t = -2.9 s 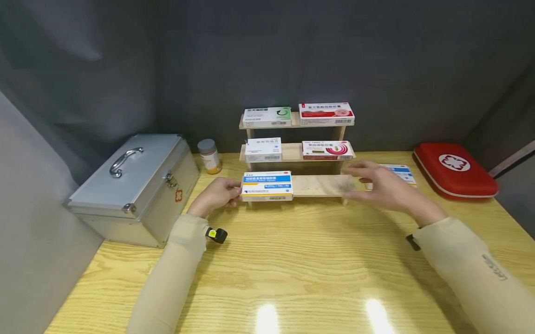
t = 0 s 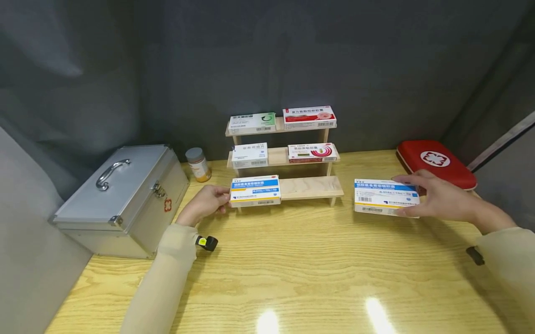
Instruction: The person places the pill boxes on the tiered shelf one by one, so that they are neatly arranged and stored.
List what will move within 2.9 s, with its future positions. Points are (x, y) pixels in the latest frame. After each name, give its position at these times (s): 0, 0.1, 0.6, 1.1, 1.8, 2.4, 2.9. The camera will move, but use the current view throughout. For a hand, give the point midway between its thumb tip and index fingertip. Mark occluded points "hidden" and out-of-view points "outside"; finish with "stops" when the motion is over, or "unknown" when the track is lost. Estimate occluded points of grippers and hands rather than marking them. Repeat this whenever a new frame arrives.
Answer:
blue and white pill box: (386, 198) (384, 198) (357, 192) (329, 188) (315, 189) stops
right hand: (401, 196) (398, 197) (372, 190) (342, 186) (333, 186) stops

